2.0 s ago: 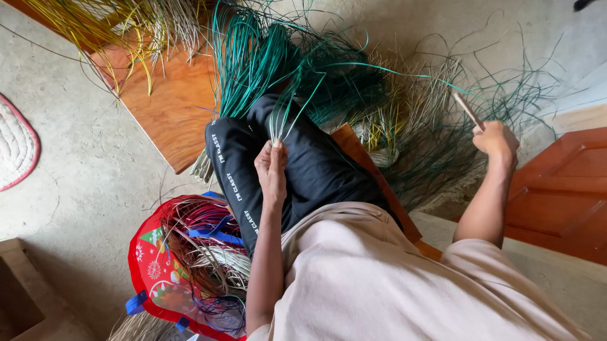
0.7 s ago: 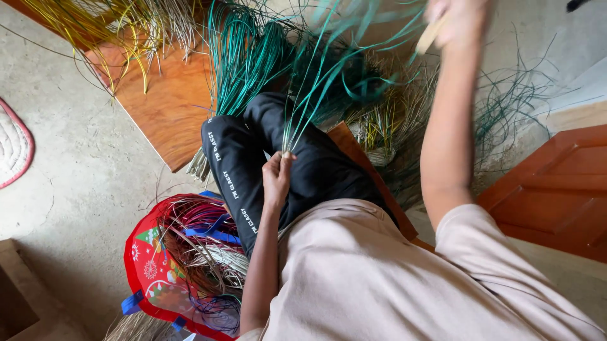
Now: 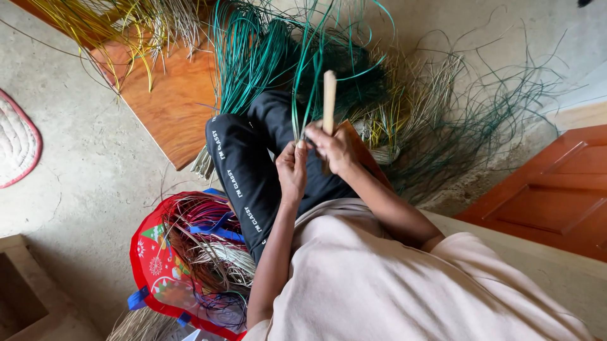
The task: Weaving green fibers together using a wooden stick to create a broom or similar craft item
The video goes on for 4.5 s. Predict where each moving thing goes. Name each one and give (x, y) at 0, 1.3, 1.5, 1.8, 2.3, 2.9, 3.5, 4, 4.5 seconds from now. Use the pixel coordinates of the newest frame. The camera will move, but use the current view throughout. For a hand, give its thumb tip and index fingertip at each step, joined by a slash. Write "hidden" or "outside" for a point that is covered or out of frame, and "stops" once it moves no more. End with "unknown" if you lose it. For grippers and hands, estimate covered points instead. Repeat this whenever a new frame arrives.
flat wooden stick: (328, 116) (330, 119) (312, 125) (296, 139) (342, 66) (325, 112) (287, 114) (377, 56) (362, 128)
small bunch of green fibers: (305, 85) (303, 99) (294, 98) (277, 101) (304, 134) (299, 129) (289, 150) (278, 165) (269, 129)
left hand: (302, 142)/(312, 151) (300, 146)/(308, 155) (300, 148)/(305, 158) (294, 153)/(293, 169) (300, 189)/(303, 207) (291, 163)/(283, 179) (289, 161)/(297, 188) (146, 293)/(165, 293) (271, 161)/(279, 158)
right hand: (307, 127)/(309, 132) (312, 118)/(308, 125) (299, 132)/(303, 137) (284, 137)/(295, 148) (331, 58)/(331, 73) (308, 130)/(316, 135) (271, 121)/(281, 142) (372, 46)/(366, 63) (331, 124)/(325, 121)

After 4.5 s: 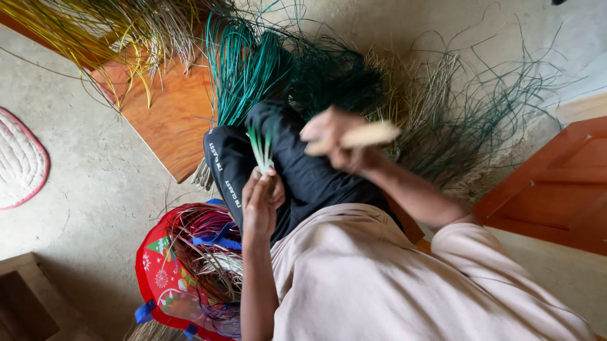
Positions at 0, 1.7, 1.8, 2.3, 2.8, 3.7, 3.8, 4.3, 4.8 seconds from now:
flat wooden stick: (353, 138) (291, 141) (278, 152) (296, 104) (397, 62) (425, 45) (426, 43) (443, 38) (320, 158)
small bunch of green fibers: (262, 142) (283, 159) (282, 154) (293, 164) (252, 193) (262, 134) stops
left hand: (266, 174)/(273, 171) (276, 188)/(282, 189) (276, 185)/(278, 189) (292, 212)/(294, 241) (94, 322)/(129, 329) (253, 171)/(263, 185) (251, 172)/(261, 185) (251, 170)/(261, 184) (250, 167)/(263, 186)
right hand: (322, 136)/(317, 132) (278, 156)/(279, 160) (260, 164)/(254, 159) (280, 106)/(295, 122) (390, 53)/(389, 71) (424, 17)/(414, 23) (418, 23)/(412, 26) (437, 17)/(419, 20) (300, 166)/(285, 157)

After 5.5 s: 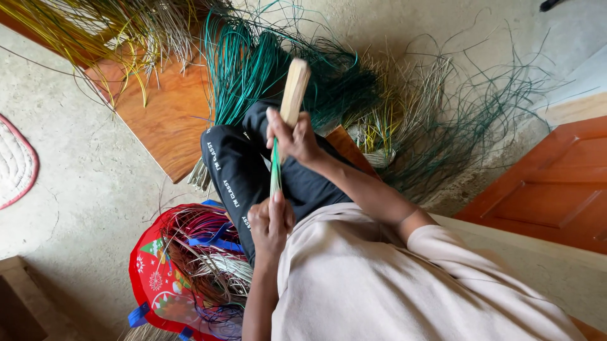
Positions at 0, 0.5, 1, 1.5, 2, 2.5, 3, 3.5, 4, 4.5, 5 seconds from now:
flat wooden stick: (290, 106) (377, 63) (409, 45) (267, 163) (277, 105) (324, 77) (268, 133) (317, 86) (377, 48) (305, 197) (289, 128)
small bunch of green fibers: (276, 156) (256, 177) (266, 132) (283, 132) (277, 159) (256, 153) (258, 156) (279, 177) (256, 188) (247, 191) (273, 191)
left hand: (276, 191)/(290, 226) (116, 304)/(153, 292) (266, 176)/(274, 177) (267, 179)/(269, 180) (288, 184)/(294, 220) (148, 276)/(123, 282) (279, 164)/(273, 173) (255, 212)/(267, 228) (229, 221)/(238, 227) (236, 200)/(253, 213) (270, 212)/(284, 221)
right hand: (269, 114)/(268, 135) (368, 54)/(362, 71) (382, 45)/(376, 45) (263, 169)/(264, 169) (258, 111)/(271, 139) (315, 78)/(320, 98) (265, 142)/(276, 150) (307, 85)/(317, 106) (367, 39)/(357, 42) (278, 197)/(273, 197) (272, 134)/(275, 140)

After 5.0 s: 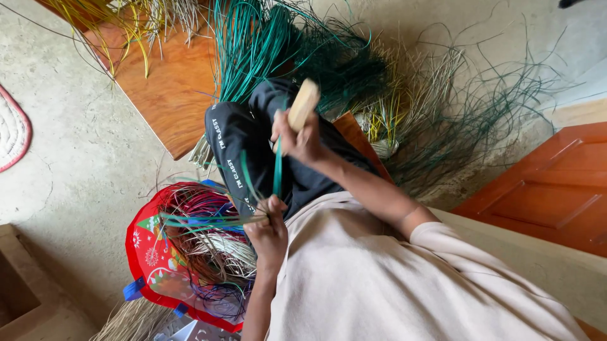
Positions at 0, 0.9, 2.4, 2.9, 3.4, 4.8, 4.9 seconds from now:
flat wooden stick: (297, 114) (301, 114) (340, 52) (260, 132) (305, 83) (287, 174) (289, 156)
small bunch of green fibers: (277, 178) (257, 171) (259, 176) (258, 151) (277, 165) (254, 175) (263, 179)
left hand: (273, 199)/(286, 209) (259, 190)/(257, 194) (185, 255)/(197, 265) (277, 152)/(282, 159) (270, 172)/(288, 186) (267, 181)/(278, 195) (271, 182)/(286, 194)
right hand: (279, 118)/(281, 125) (284, 124)/(281, 128) (331, 53)/(340, 76) (263, 135)/(277, 140) (292, 90)/(307, 109) (267, 175)/(266, 176) (273, 161)/(284, 166)

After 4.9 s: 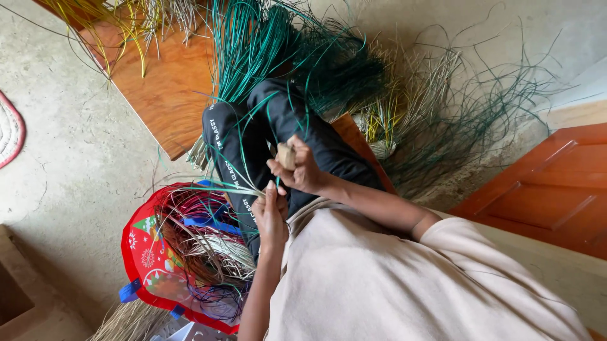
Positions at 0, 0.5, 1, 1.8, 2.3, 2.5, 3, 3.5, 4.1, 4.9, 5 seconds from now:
flat wooden stick: (286, 157) (394, 36) (348, 77) (318, 124) (331, 150) (295, 163) (336, 105) (403, 56) (327, 77) (569, 20) (461, 24)
small bunch of green fibers: (261, 180) (296, 193) (259, 171) (255, 164) (258, 167) (260, 184) (267, 187) (236, 187) (171, 174) (328, 90) (300, 86)
left hand: (268, 183)/(283, 195) (262, 239)/(275, 254) (259, 201)/(270, 211) (260, 185)/(276, 200) (272, 180)/(285, 190) (286, 188)/(286, 198) (245, 211)/(260, 217) (151, 246)/(170, 255) (169, 181)/(174, 189) (221, 190)/(224, 193) (243, 184)/(247, 185)
right hand: (271, 162)/(281, 167) (388, 24)/(379, 43) (329, 83)/(327, 82) (301, 120)/(285, 121) (305, 154)/(299, 157) (281, 171)/(286, 179) (320, 98)/(319, 124) (397, 48)/(384, 67) (319, 93)/(319, 98) outside/(549, 25) (466, 34)/(462, 68)

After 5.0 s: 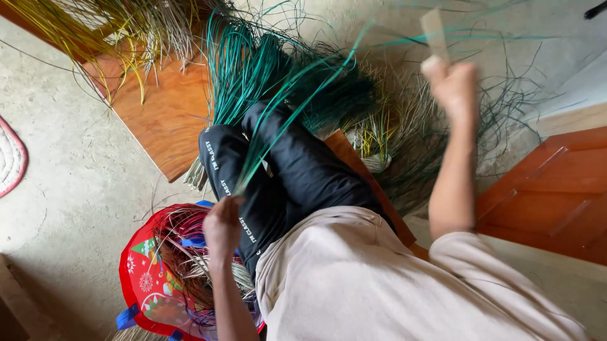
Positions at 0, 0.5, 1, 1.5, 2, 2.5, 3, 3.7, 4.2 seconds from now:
flat wooden stick: (436, 43) (309, 156) (268, 174) (338, 100) (347, 102) (277, 148) (353, 77) (277, 174) (257, 150)
small bunch of green fibers: (289, 104) (294, 127) (284, 134) (261, 181) (231, 152) (265, 176) (246, 183) (255, 143) (267, 181)
left hand: (237, 200)/(240, 202) (276, 176)/(274, 184) (275, 188)/(267, 200) (165, 284)/(167, 279) (230, 192)/(249, 193) (262, 194)/(278, 224) (143, 305)/(132, 304) (265, 192)/(267, 194) (277, 215)/(279, 243)
right hand: (442, 52)/(441, 82) (288, 155)/(279, 148) (262, 175)/(273, 180) (333, 90)/(333, 106) (332, 100)/(325, 96) (259, 159)/(261, 164) (345, 63)/(341, 81) (266, 178)/(254, 178) (247, 158)/(264, 167)

